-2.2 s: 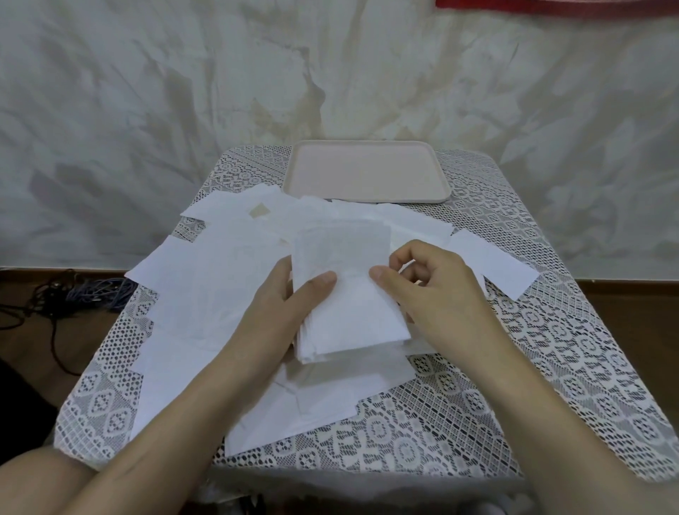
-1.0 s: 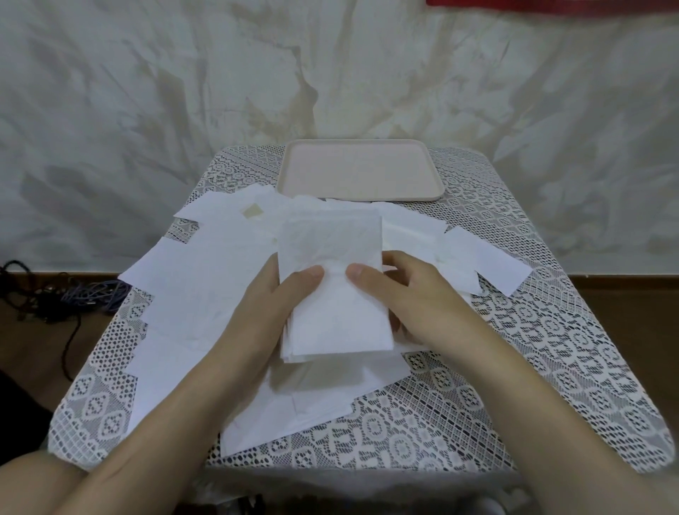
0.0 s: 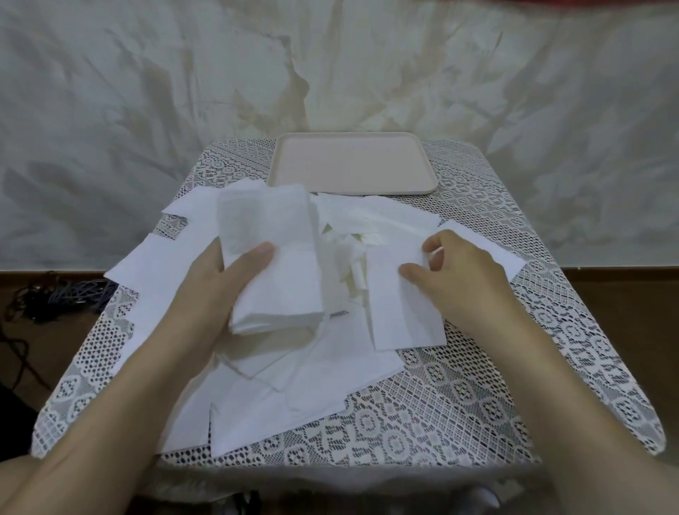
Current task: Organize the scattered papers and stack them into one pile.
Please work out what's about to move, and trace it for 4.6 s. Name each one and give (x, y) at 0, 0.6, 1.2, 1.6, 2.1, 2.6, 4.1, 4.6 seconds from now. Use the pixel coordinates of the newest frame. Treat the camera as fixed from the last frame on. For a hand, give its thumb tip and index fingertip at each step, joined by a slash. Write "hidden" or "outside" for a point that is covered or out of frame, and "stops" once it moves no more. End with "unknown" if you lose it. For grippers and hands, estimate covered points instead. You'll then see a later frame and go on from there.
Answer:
thick stack of white paper napkins: (272, 258) (273, 264) (289, 268) (289, 268) (295, 268) (296, 270) (296, 272) (305, 274)
thin bunch of white paper napkins: (404, 294) (403, 274) (404, 279) (414, 308) (426, 297) (422, 298) (419, 292) (462, 285)
left hand: (272, 246)/(271, 235) (268, 250)/(273, 241) (282, 254)/(288, 246) (283, 252)/(290, 246) (289, 253)/(295, 245) (289, 255)/(294, 245) (289, 258)/(297, 250) (299, 262)/(303, 250)
right hand: (401, 265)/(421, 251) (411, 256)/(414, 268) (406, 256)/(431, 267) (394, 295)/(430, 304) (405, 270)/(420, 277) (396, 269)/(419, 273) (411, 265)/(413, 268) (451, 264)/(451, 259)

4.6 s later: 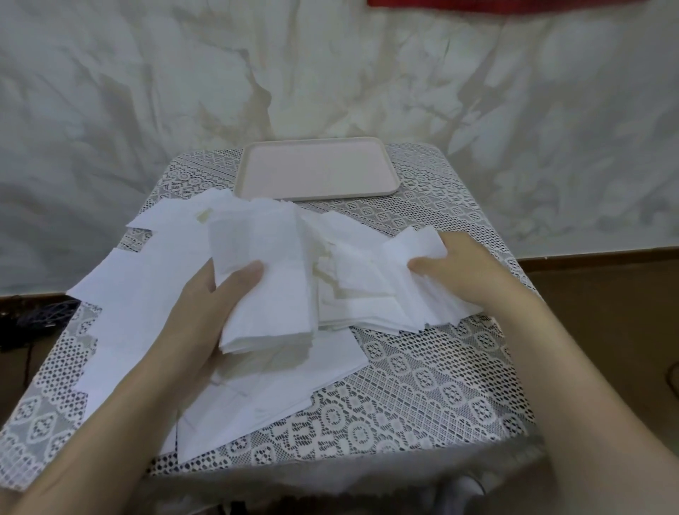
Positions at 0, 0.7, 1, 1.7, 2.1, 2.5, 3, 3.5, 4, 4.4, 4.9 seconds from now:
thick stack of white paper napkins: (265, 277) (261, 277) (264, 278) (263, 278) (264, 278) (268, 280) (272, 281) (272, 284) (272, 288) (275, 286) (282, 283)
thin bunch of white paper napkins: (422, 278) (389, 273) (417, 287) (389, 262) (412, 284) (402, 268) (321, 277) (314, 281) (304, 292) (311, 287) hidden
left hand: (257, 265)/(264, 254) (254, 266)/(263, 260) (257, 267)/(263, 254) (257, 268)/(264, 255) (258, 269)/(262, 255) (267, 268)/(260, 250) (251, 248)/(257, 239) (262, 255)/(263, 244) (255, 255)/(260, 244) (257, 259)/(258, 242) (269, 268)/(262, 249)
right hand: (411, 259)/(411, 255) (382, 246)/(384, 245) (407, 263)/(406, 262) (387, 237)/(383, 233) (408, 255)/(408, 245) (404, 243)/(399, 236) (316, 244)/(318, 235) (317, 238)/(320, 254) (310, 243)/(319, 250) (324, 235)/(332, 239) (294, 234)/(312, 238)

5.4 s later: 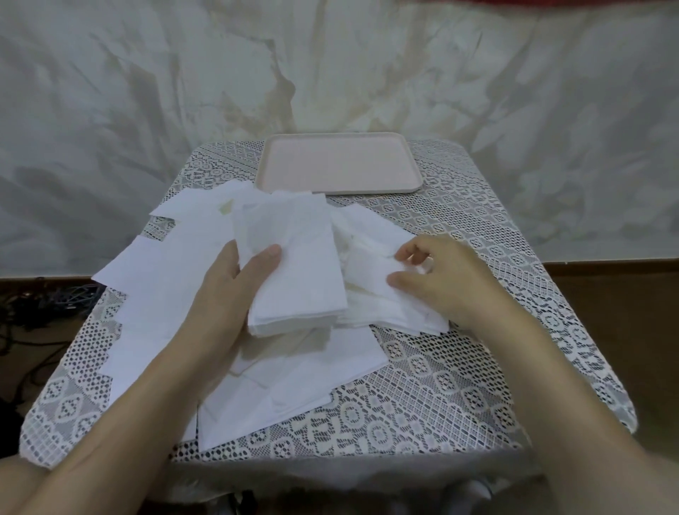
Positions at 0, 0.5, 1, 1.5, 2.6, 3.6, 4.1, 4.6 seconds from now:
white paper napkin: (388, 282) (394, 293) (400, 288) (393, 246) (382, 266) (379, 269) (395, 266) (389, 250)
right hand: (388, 275)/(395, 258) (393, 276)/(404, 261) (402, 270)/(416, 268) (408, 237)/(420, 239) (398, 254)/(407, 256) (391, 258)/(402, 278) (427, 255)/(427, 270) (400, 247)/(399, 254)

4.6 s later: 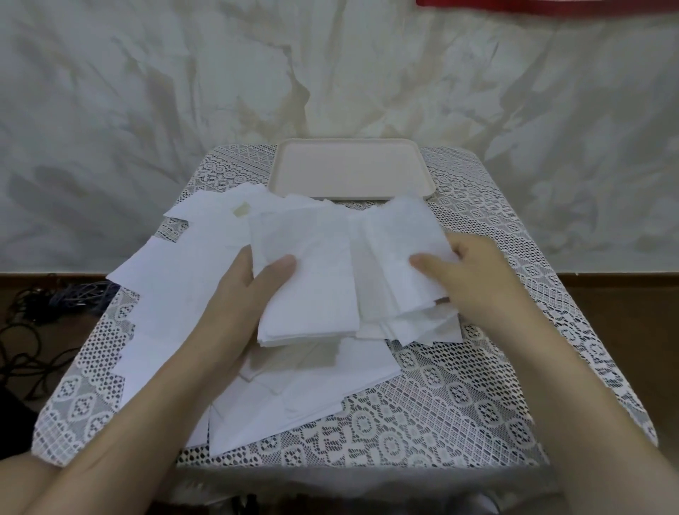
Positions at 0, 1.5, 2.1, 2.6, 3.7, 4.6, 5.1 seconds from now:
white paper napkin: (403, 258) (329, 268) hidden hidden hidden hidden hidden
left hand: (290, 256)/(292, 241) (295, 249)/(291, 240) (300, 265)/(293, 245) (292, 272)/(295, 260) stops
right hand: (415, 256)/(413, 263) (325, 275)/(338, 283) (344, 259)/(348, 268) (380, 251)/(392, 264) (421, 275)/(427, 252) (405, 268)/(419, 270) (425, 280)/(427, 277)

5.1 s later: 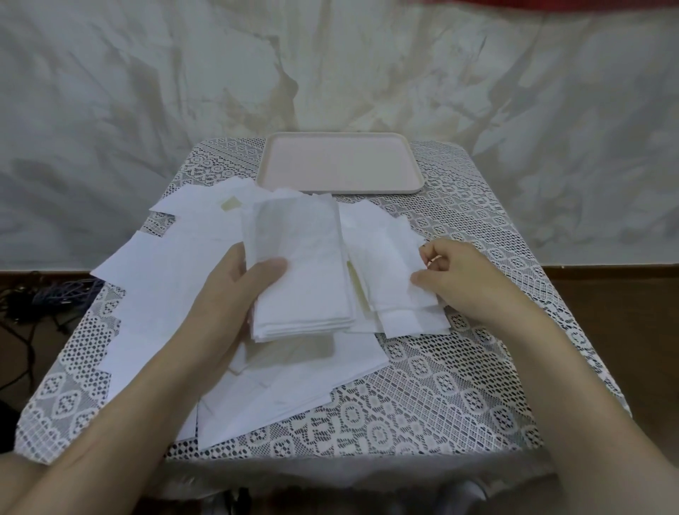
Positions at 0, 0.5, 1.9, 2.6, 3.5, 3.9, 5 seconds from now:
thick stack of white paper napkins: (298, 267) (298, 267) (304, 266) (309, 267) (298, 230) (333, 233) (341, 251)
white paper napkin: (393, 264) (394, 265) (329, 265) hidden hidden hidden hidden
left hand: (278, 265)/(281, 252) (278, 266)/(282, 251) (280, 246)/(283, 243) (287, 257)/(285, 243) (261, 213)/(258, 200) (330, 265)/(317, 202) (334, 286)/(311, 224)
right hand: (413, 273)/(415, 270) (406, 259)/(420, 267) (351, 248)/(343, 250) (337, 242)/(349, 253) (333, 239)/(353, 206) (348, 241)/(365, 189) (342, 281)/(362, 211)

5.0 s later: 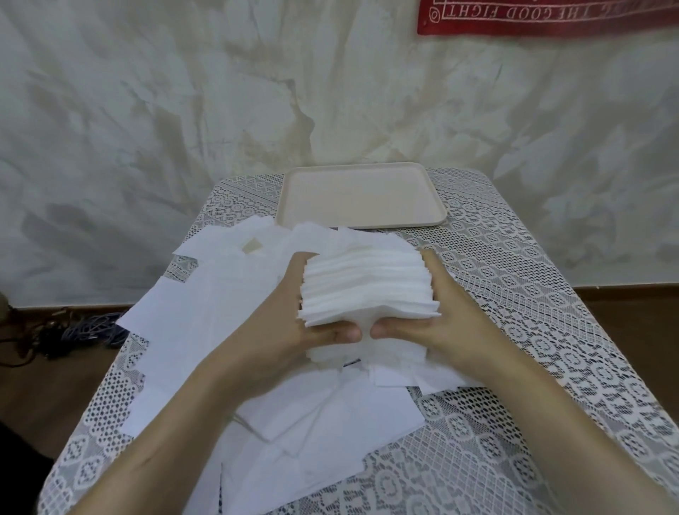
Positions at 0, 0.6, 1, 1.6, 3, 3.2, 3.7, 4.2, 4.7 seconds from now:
thick stack of white paper napkins: (367, 301) (372, 321) (373, 315) (371, 313) (366, 332) (370, 337) (355, 305) (353, 307) (365, 323)
left hand: (361, 340)/(334, 271) (355, 339)/(333, 272) (364, 330)/(331, 267) (349, 305)/(363, 282) (338, 319)/(347, 286) (340, 313)/(341, 262) (336, 271)/(315, 248) (337, 281)/(337, 260) (350, 293)/(345, 253)
right hand: (369, 334)/(387, 257) (385, 357)/(389, 269) (384, 325)/(396, 261) (404, 298)/(391, 270) (404, 326)/(389, 272) (371, 317)/(375, 268) (364, 292)/(356, 282) (364, 297)/(360, 271) (375, 275)/(363, 261)

